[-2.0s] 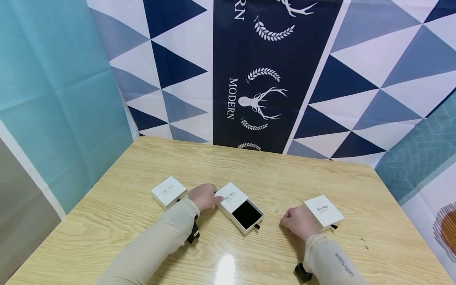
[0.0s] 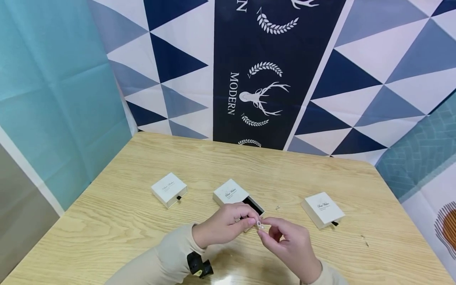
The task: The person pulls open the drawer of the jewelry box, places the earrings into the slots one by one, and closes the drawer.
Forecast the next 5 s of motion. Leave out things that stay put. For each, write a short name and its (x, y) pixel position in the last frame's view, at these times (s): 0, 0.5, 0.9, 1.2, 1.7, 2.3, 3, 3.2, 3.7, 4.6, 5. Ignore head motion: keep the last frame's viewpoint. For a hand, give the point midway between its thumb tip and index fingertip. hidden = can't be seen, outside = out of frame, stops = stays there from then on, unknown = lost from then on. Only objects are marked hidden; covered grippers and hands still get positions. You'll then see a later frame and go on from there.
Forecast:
small silver earring: (259, 225) (259, 228) (257, 232) (257, 234) (257, 234) (257, 225) (255, 192) (254, 196) (250, 198) (243, 202) (245, 204)
left hand: (265, 224) (265, 225) (266, 229) (266, 230) (266, 232) (257, 212) (230, 189) (229, 189) (229, 192) (227, 196) (227, 196)
right hand: (268, 228) (268, 230) (266, 232) (266, 235) (267, 234) (268, 228) (263, 194) (262, 196) (258, 199) (252, 203) (254, 205)

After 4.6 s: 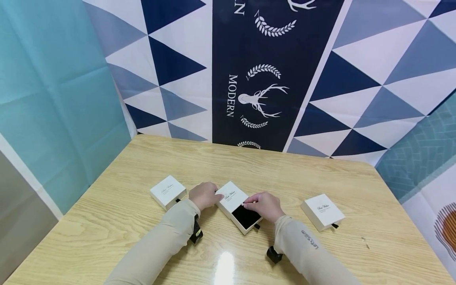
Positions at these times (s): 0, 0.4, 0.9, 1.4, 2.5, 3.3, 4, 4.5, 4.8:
right hand: (252, 205) (253, 208) (253, 208) (253, 210) (252, 211) (253, 210) (252, 211) (264, 200) (276, 203)

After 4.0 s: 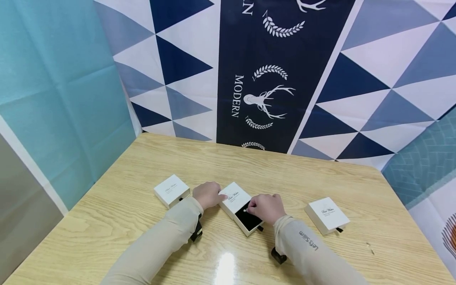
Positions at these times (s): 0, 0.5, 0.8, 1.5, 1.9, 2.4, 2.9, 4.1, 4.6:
small silver earring: hidden hidden hidden (282, 211) (278, 210) (272, 209) (259, 204) (255, 219) (256, 222)
left hand: (230, 199) (230, 199) (231, 198) (231, 197) (231, 197) (234, 192) (265, 205) (263, 216) (266, 220)
right hand: (256, 212) (268, 202) (280, 205) (289, 212) (289, 215) (281, 209) (268, 207) (267, 220) (265, 221)

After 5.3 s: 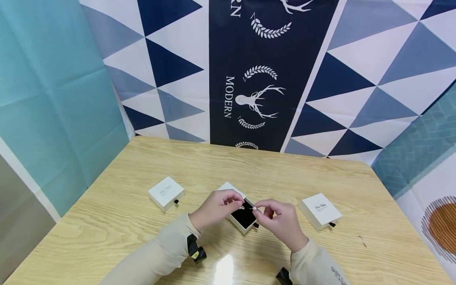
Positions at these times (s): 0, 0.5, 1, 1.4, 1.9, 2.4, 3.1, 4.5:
small silver earring: (254, 208) (259, 199) (251, 209) (250, 209) (250, 209) (250, 210) (251, 211) (250, 216)
left hand: (250, 204) (233, 192) (226, 191) (225, 193) stops

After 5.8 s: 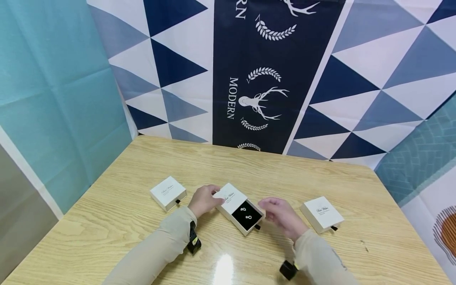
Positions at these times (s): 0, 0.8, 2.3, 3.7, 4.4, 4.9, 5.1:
right hand: (265, 208) (265, 231) (262, 227) (261, 227) (259, 225) stops

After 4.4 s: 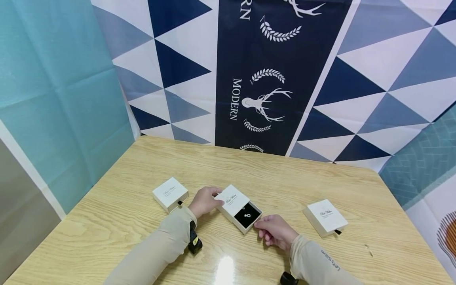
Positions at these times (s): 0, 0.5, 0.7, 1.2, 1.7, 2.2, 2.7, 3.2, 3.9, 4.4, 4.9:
right hand: (262, 228) (262, 226) (262, 226) (261, 225) (259, 224) (259, 222) (258, 221) (256, 219) (253, 217) (249, 216) (250, 216)

